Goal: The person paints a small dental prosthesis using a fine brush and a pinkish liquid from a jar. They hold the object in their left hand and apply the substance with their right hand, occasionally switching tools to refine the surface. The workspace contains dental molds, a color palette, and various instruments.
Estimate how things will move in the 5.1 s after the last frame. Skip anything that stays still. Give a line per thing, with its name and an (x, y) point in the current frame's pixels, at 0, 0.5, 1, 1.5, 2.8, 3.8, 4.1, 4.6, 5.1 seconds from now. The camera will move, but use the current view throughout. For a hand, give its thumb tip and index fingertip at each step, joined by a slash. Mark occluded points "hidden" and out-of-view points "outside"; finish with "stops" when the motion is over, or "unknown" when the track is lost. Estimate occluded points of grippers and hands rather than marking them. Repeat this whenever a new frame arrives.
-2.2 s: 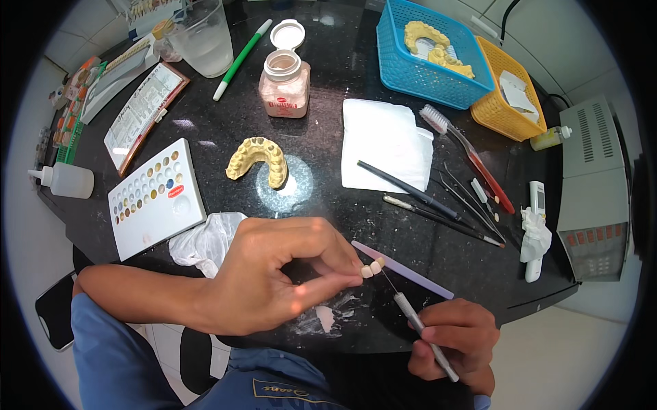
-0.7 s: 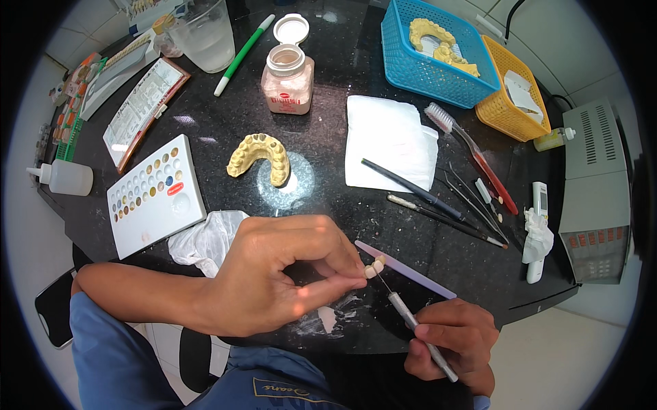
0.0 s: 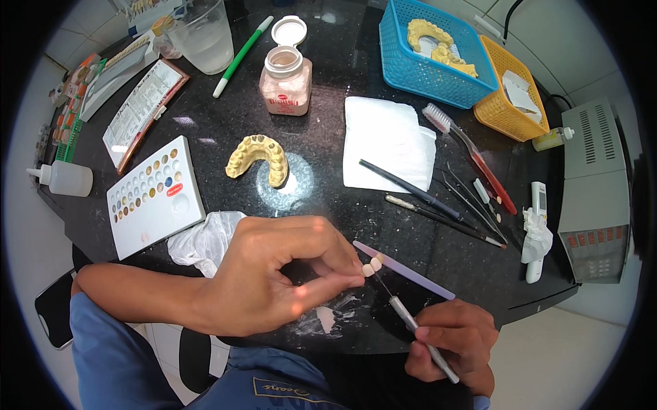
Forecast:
small white dental bridge: (372, 266) (372, 264) (379, 308) (368, 260) (369, 253) (367, 242) (375, 247) (374, 244) (377, 249)
silver metal carving tool: (419, 331) (473, 322) (578, 254) (429, 120) (392, 134) stops
black-handled fine paintbrush: (446, 220) (446, 220) (446, 220) (446, 220) (437, 232) (439, 261) (454, 260) (385, 348) (481, 291)
left hand: (352, 285)/(340, 278) (352, 282)/(346, 275) (356, 321)/(351, 308) (348, 271)/(340, 265) (344, 265)/(341, 259) (343, 257)/(338, 248) (348, 260)/(344, 253) (356, 258)/(349, 251) (350, 258)/(345, 255)
right hand: (407, 338)/(420, 329) (455, 325)/(471, 309) (581, 266)/(558, 254) (444, 145)/(448, 130) (464, 227)/(460, 208) (483, 252)/(485, 232) (472, 274)/(474, 257) (384, 360)/(401, 355) (470, 326)/(492, 313)

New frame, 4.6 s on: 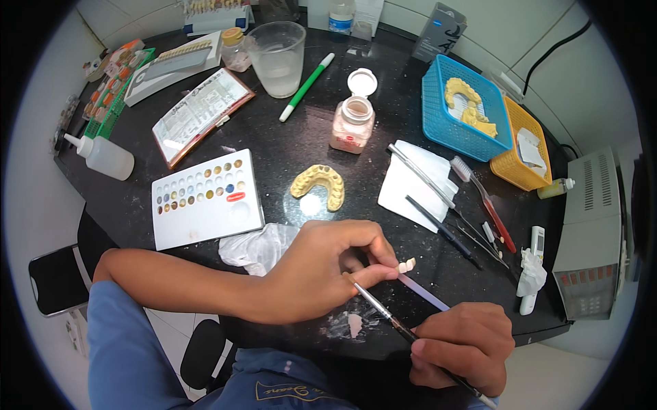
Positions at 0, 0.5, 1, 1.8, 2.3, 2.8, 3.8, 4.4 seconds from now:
black-handled fine paintbrush: (416, 340) (485, 303) (475, 318) (481, 320) (479, 319) (473, 323) (469, 317) (471, 329)
right hand: (409, 355)/(426, 347) (475, 332)/(493, 320) (468, 332)/(486, 319) (474, 331)/(487, 319) (469, 329)/(484, 317) (465, 331)/(481, 321) (457, 332)/(477, 314) (457, 338)/(477, 323)

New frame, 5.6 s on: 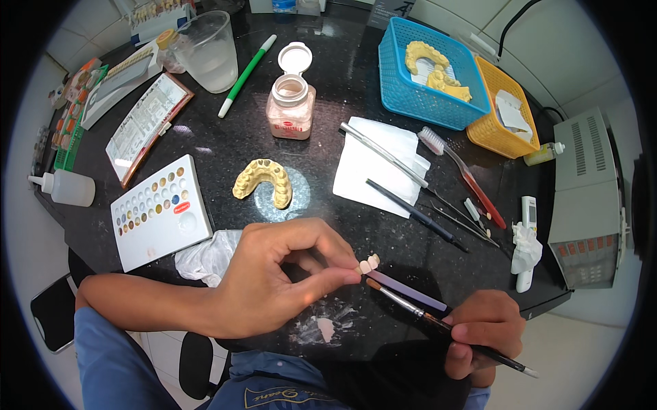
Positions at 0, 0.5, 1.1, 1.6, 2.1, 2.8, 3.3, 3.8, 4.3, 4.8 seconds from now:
small white dental bridge: hidden (370, 265) (371, 266) (369, 269) (382, 269) (382, 278) (380, 275) (381, 276) (380, 292) (379, 289)
black-handled fine paintbrush: (451, 330) (452, 323) (456, 320) (503, 302) (437, 262) (435, 262) (435, 264) (424, 265) (426, 262) (444, 255)
right hand: (433, 340)/(452, 327) (439, 338)/(456, 325) (441, 335)/(463, 319) (488, 321)/(499, 302) (401, 271)/(404, 250) (394, 280)/(401, 269) (390, 284)/(399, 274) (379, 291)/(392, 280) (372, 308)/(399, 288) (420, 315)/(418, 274)

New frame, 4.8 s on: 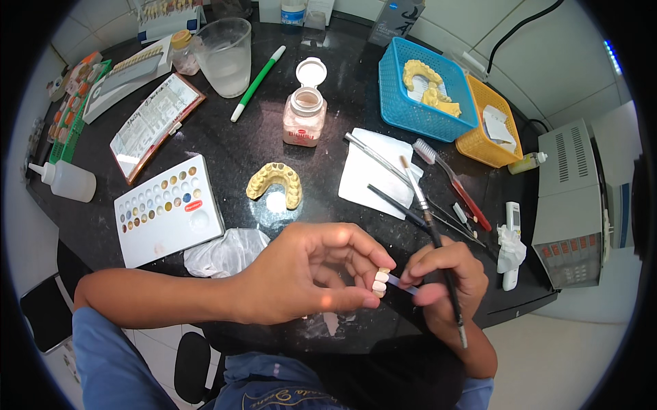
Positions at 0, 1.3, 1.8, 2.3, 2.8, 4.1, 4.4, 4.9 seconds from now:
small white dental bridge: (381, 282) (371, 280) (376, 281) (386, 270) (384, 266) (376, 274) stops
black-handled fine paintbrush: (438, 249) (452, 287) (485, 260) (484, 257) (463, 274) (472, 296) (469, 294) (470, 286)
left hand: (369, 306)/(386, 268) (360, 293)/(382, 264) (365, 296)/(386, 265) (376, 285)/(386, 265) (375, 277)/(385, 257) (362, 290)/(378, 261) stops
right hand: (421, 301)/(415, 267) (446, 301)/(456, 288) (476, 288)/(491, 264) (476, 252)/(472, 240) (451, 265)/(452, 239) (446, 300)/(458, 290) (439, 295)/(448, 284) (442, 289)/(452, 276)

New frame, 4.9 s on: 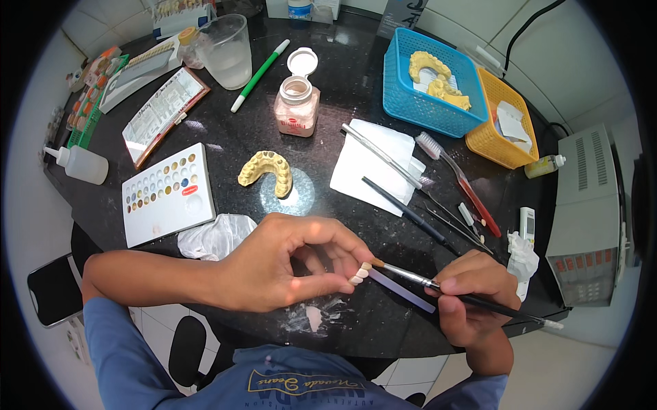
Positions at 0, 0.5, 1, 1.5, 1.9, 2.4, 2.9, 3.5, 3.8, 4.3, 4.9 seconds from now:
small white dental bridge: (360, 274) (361, 275) (359, 274) (363, 271) (359, 265) (356, 264) (357, 248) (356, 257) stops
black-handled fine paintbrush: (464, 295) (465, 296) (461, 300) (468, 297) (459, 298) (447, 304) (449, 302) (446, 301) (462, 293) (460, 301) (456, 312)
left hand: (345, 287)/(365, 258) (345, 288)/(366, 259) (345, 290)/(365, 258) (343, 287)/(365, 254) (344, 282)/(364, 247) (346, 281)/(364, 247) (346, 271)/(363, 231) (345, 282)/(364, 245) stops
right hand: (432, 295)/(444, 282) (434, 292)/(441, 284) (428, 295)/(436, 285) (439, 296)/(448, 283) (430, 299)/(440, 286) (428, 303)/(433, 290) (427, 304)/(439, 292) (420, 299)/(428, 287) (439, 297)/(450, 280) (432, 300)/(439, 289) (427, 310)/(433, 301)

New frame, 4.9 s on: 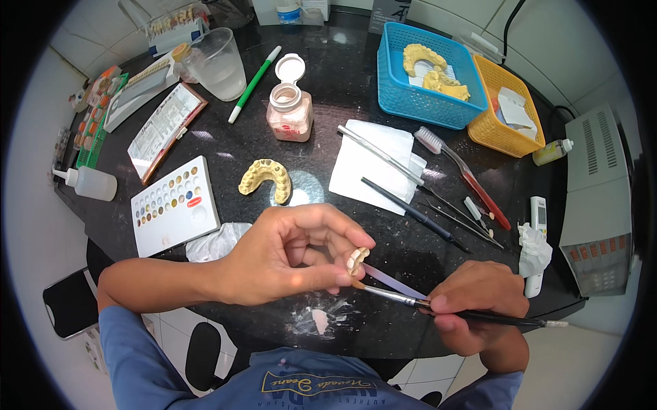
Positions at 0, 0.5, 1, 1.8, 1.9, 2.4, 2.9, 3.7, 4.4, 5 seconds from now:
black-handled fine paintbrush: (459, 312) (463, 299) (455, 310) (460, 304) (459, 311) (481, 276) (465, 299) (456, 301) (476, 296) (438, 344)
right hand: (430, 310)/(434, 301) (432, 301)/(440, 286) (425, 313)/(433, 296) (427, 307)/(436, 293) (430, 313)/(440, 299) (466, 283)/(473, 270) (454, 309)/(469, 288) (443, 309)/(453, 293) (469, 301)/(476, 283) (420, 343)/(420, 336)

